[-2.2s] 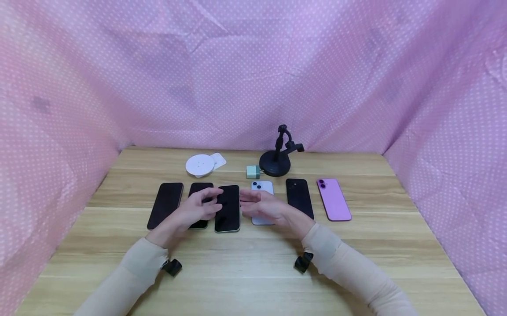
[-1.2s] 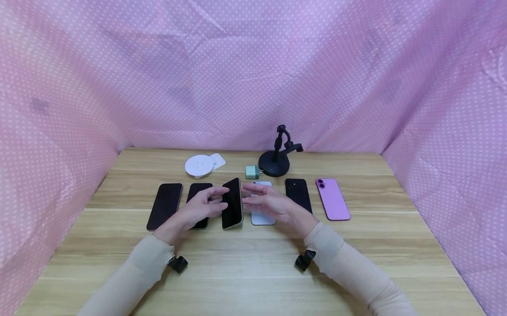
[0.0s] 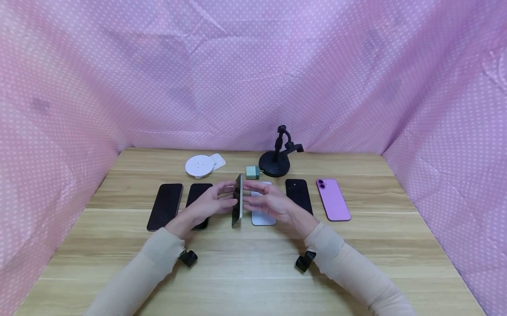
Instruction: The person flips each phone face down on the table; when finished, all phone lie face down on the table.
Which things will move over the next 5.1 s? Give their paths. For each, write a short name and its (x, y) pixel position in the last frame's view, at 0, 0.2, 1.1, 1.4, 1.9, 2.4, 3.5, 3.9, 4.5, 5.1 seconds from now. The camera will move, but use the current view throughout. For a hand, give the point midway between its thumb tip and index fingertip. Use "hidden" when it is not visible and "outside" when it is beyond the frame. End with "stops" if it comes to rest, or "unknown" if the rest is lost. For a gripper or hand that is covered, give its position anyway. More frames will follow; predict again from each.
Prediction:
pale green phone: (238, 200) (239, 200) (238, 199) (237, 199) (236, 200) (236, 201) (231, 205) (228, 203) (228, 206) (228, 208)
left hand: (234, 192) (235, 191) (235, 189) (235, 189) (231, 189) (230, 189) (220, 196) (217, 195) (216, 199) (216, 204)
right hand: (243, 192) (242, 192) (240, 193) (239, 193) (235, 195) (233, 196) (232, 205) (231, 206) stops

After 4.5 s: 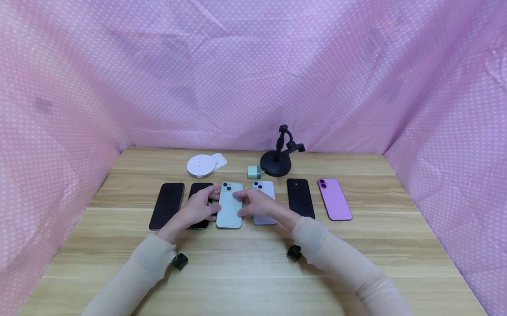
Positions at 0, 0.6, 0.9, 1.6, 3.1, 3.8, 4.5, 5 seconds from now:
left hand: (218, 198) (218, 203) (218, 203) (195, 190) stops
right hand: (232, 206) (231, 208) (230, 208) (217, 197) (203, 201) (207, 196) (206, 191) (200, 193)

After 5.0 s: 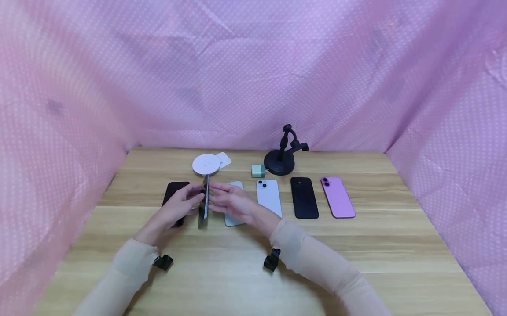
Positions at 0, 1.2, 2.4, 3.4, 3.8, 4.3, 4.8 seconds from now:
left hand: (201, 191) (201, 189) (193, 195) (191, 201) (191, 202) (171, 190) (163, 194)
right hand: (207, 191) (202, 198) (204, 199) (204, 201) (204, 202) (191, 193) (181, 196)

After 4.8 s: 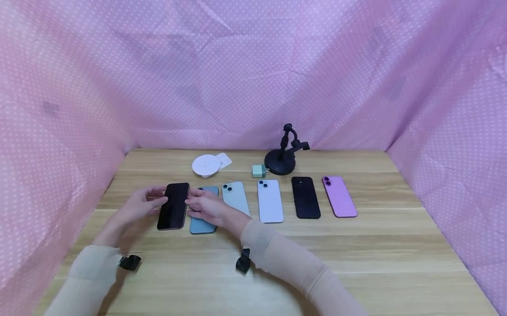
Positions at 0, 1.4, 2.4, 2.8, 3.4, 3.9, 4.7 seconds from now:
left hand: (163, 194) (174, 195) (176, 190) (173, 190) (169, 192) (163, 192) (160, 199)
right hand: (181, 196) (190, 192) (177, 198) (174, 202) (172, 208) (168, 212) (170, 216)

